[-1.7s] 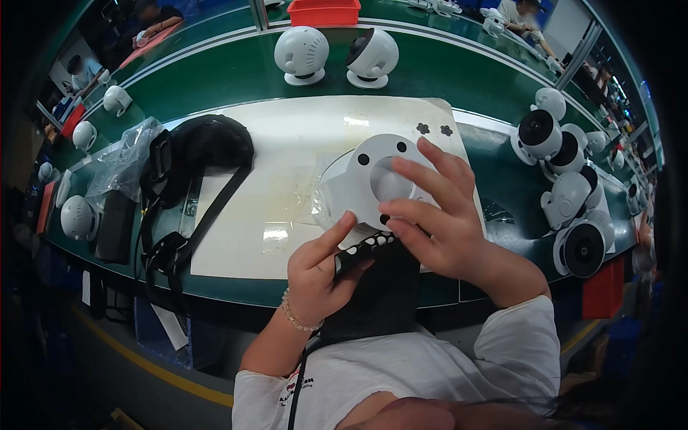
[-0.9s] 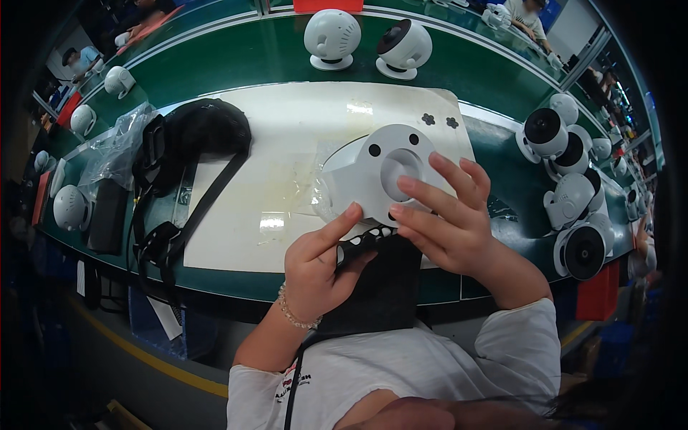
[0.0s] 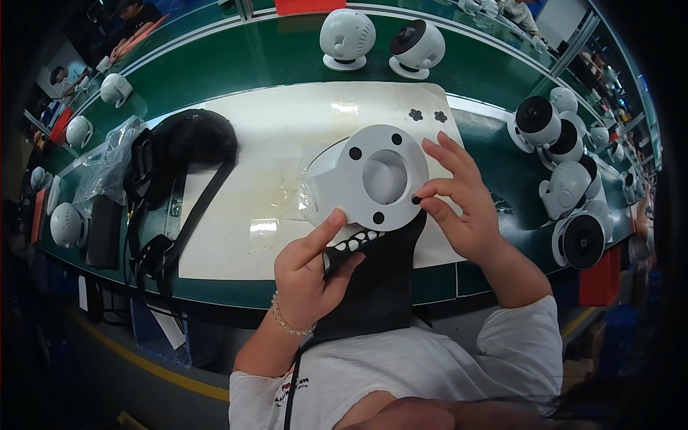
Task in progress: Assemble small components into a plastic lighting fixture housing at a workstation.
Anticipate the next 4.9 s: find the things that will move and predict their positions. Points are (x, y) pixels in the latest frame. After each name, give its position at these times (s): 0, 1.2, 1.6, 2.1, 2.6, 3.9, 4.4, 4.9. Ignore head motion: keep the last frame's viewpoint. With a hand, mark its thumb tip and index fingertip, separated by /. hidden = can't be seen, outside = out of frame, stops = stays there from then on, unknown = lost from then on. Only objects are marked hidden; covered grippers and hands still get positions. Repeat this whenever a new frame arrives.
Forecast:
black sheet of adhesive pads: (372, 274) (347, 272) (344, 269) (343, 274) (348, 282) (355, 302) (354, 293) (357, 293)
white round fixture housing: (368, 178) (285, 8) (459, 44) stops
white round fixture housing: (417, 48) (417, 48) (464, 54) (413, 83) (362, 179) stops
white round fixture housing: (347, 39) (347, 39) (347, 39) (347, 39) (437, 46) (517, 131) stops
left hand: (352, 258)/(332, 257) (310, 287)/(299, 273) (307, 282)/(295, 262) (310, 281)/(293, 270) (317, 286)/(299, 281) (329, 312)/(301, 288) (315, 287)/(303, 287) (324, 287)/(315, 284)
right hand: (422, 207)/(421, 196) (318, 86)/(322, 82) (439, 81)/(451, 81) (433, 84)/(429, 78) (410, 78)/(416, 71) (390, 280)/(385, 251) (414, 258)/(408, 242) (409, 267)/(400, 265)

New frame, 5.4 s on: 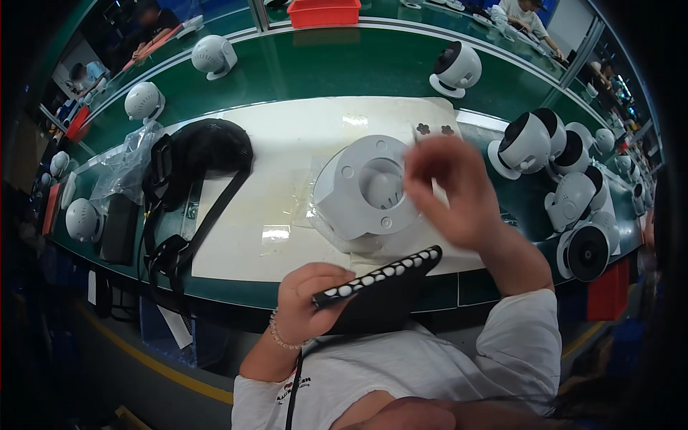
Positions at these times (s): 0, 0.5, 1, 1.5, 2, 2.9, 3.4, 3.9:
white round fixture housing: (368, 189) (366, 191) (356, 197) (364, 194) stops
left hand: (351, 287)/(346, 276) (354, 285)/(357, 267) (356, 285)/(356, 268) (361, 281)/(354, 268) (361, 277)/(345, 266) (357, 272)/(345, 269) stops
right hand: (411, 192)/(410, 147) (398, 154)/(374, 102) (366, 178)/(348, 140) (397, 209)/(398, 200) (398, 246)/(395, 226) (429, 217)/(429, 206) (425, 207)/(426, 203) (422, 191)/(411, 180)

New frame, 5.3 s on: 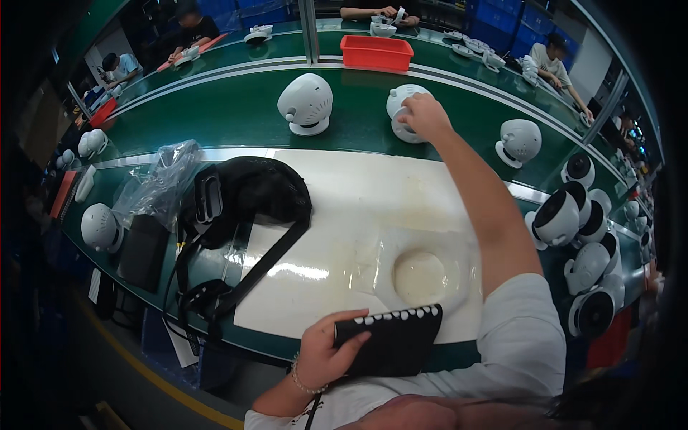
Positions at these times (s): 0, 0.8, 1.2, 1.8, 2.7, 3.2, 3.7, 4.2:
black sheet of adhesive pads: (393, 341) (405, 351) (420, 355) (419, 358) (435, 350) (433, 349) (432, 351) (432, 355)
white round fixture housing: (409, 111) (443, 270) (443, 270) (443, 270) (454, 278) (437, 275) (445, 290) (440, 282)
left hand: (365, 335)/(363, 315) (374, 347)/(365, 331) (381, 346)/(364, 337) (381, 344)/(373, 340) (409, 340)/(404, 333) stops
right hand: (397, 119)/(404, 108) (461, 332)/(477, 294) (463, 329)/(468, 303) (457, 332)/(461, 326) (475, 236)/(487, 178) (472, 264)/(471, 236) (446, 261)/(439, 228) (459, 288)/(455, 273)

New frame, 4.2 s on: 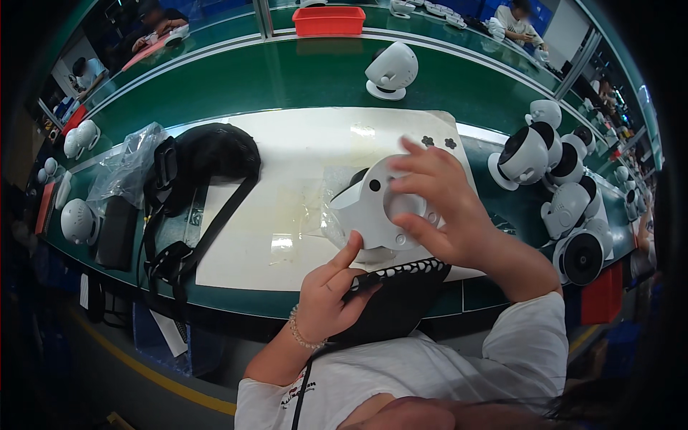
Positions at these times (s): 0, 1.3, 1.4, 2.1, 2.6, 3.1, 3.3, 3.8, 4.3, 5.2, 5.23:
black sheet of adhesive pads: (396, 300) (393, 295) (394, 294) (395, 293) (396, 298) (395, 296) (399, 294) (392, 296) (371, 317) (376, 313) (379, 307)
white round fixture housing: (382, 206) (394, 203) (399, 203) (406, 202) (410, 56) (430, 64) stops
white round fixture housing: (391, 70) (391, 70) (391, 70) (391, 70) (391, 70) (483, 79) (457, 94) (387, 197) stops
left hand: (373, 286)/(365, 275) (367, 280)/(351, 277) (367, 280)/(351, 277) (367, 282)/(347, 281) (359, 303)/(346, 292) (360, 301)/(353, 287) (363, 298)/(360, 278) (361, 286)/(348, 285) (359, 283)/(339, 290) (364, 286)/(340, 294) (365, 287)/(341, 294)
right hand: (408, 215)/(397, 196) (435, 229)/(436, 224) (438, 221)/(437, 214) (436, 206)/(420, 197) (395, 97)/(393, 90) (455, 102)/(463, 95) (460, 82)/(467, 77) (407, 180)/(405, 156) (387, 299)/(382, 290) (393, 283)/(389, 283) (399, 263)/(399, 258)

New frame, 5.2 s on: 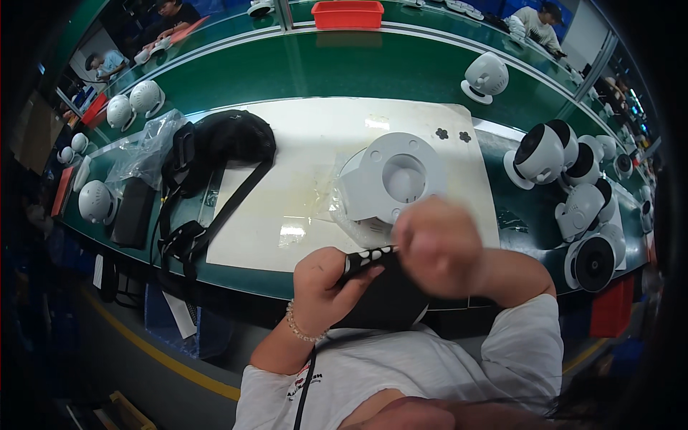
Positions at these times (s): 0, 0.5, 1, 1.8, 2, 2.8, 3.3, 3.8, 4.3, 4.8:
black sheet of adhesive pads: (383, 295) (402, 277) (400, 278) (395, 284) (395, 285) (398, 279) (401, 280) (348, 273) (296, 275) (249, 266)
white round fixture housing: (392, 181) (395, 182) (388, 191) (392, 183) (393, 184) (392, 185) (395, 185) (426, 75) (491, 81) (491, 81)
white round fixture housing: (147, 98) (147, 98) (147, 98) (147, 98) (147, 98) (147, 98) (147, 98) (147, 98) (147, 98) (166, 85)
left hand: (371, 274)/(346, 278) (379, 261)/(350, 265) (379, 266)/(350, 269) (378, 262)/(360, 259) (379, 260)/(361, 257) (378, 262)/(350, 263) (380, 260)/(350, 263) (316, 254)/(311, 251) (258, 266)/(264, 258) (226, 269)/(228, 256)
right hand: (402, 247)/(399, 238) (427, 161)/(409, 119) (390, 158)/(375, 117) (406, 221)/(410, 216) (410, 231)/(411, 219) (439, 208)/(439, 203) (450, 203)/(445, 175) (437, 83)/(435, 76) (312, 87)/(307, 85) (219, 106)/(228, 88)

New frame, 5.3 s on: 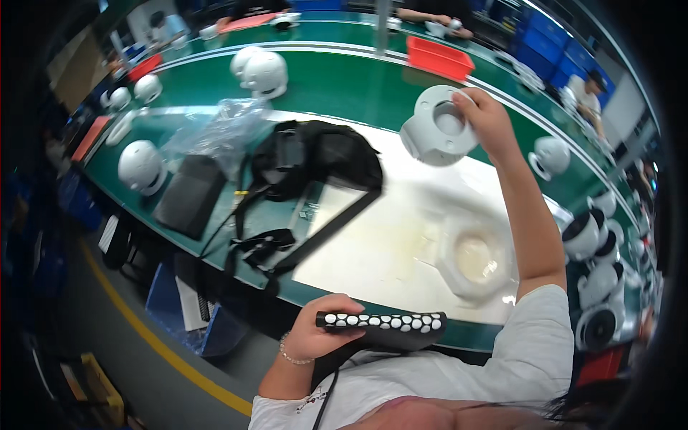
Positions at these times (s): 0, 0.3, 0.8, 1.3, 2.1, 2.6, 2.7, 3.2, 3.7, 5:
black sheet of adhesive pads: (387, 329) (453, 338) (475, 320) (491, 320) (488, 330) (476, 322) (476, 321) (478, 320) (479, 324) (470, 331)
white round fixture housing: (439, 126) (501, 244) (509, 254) (509, 254) (509, 254) (507, 256) (508, 256) (508, 256) (505, 257) (501, 255)
left hand: (363, 334)/(360, 310) (429, 337)/(431, 323) (458, 311)/(456, 297) (465, 313)/(454, 305) (458, 319)/(454, 315) (465, 318)/(460, 308) stops
right hand: (453, 97)/(452, 103) (527, 214)/(521, 212) (525, 313)/(539, 272) (532, 296)/(534, 276) (515, 311)/(537, 300) (533, 238)/(552, 198) (535, 238)/(555, 198) (531, 243)/(551, 215) (517, 237)/(529, 189) (503, 300)/(506, 285)

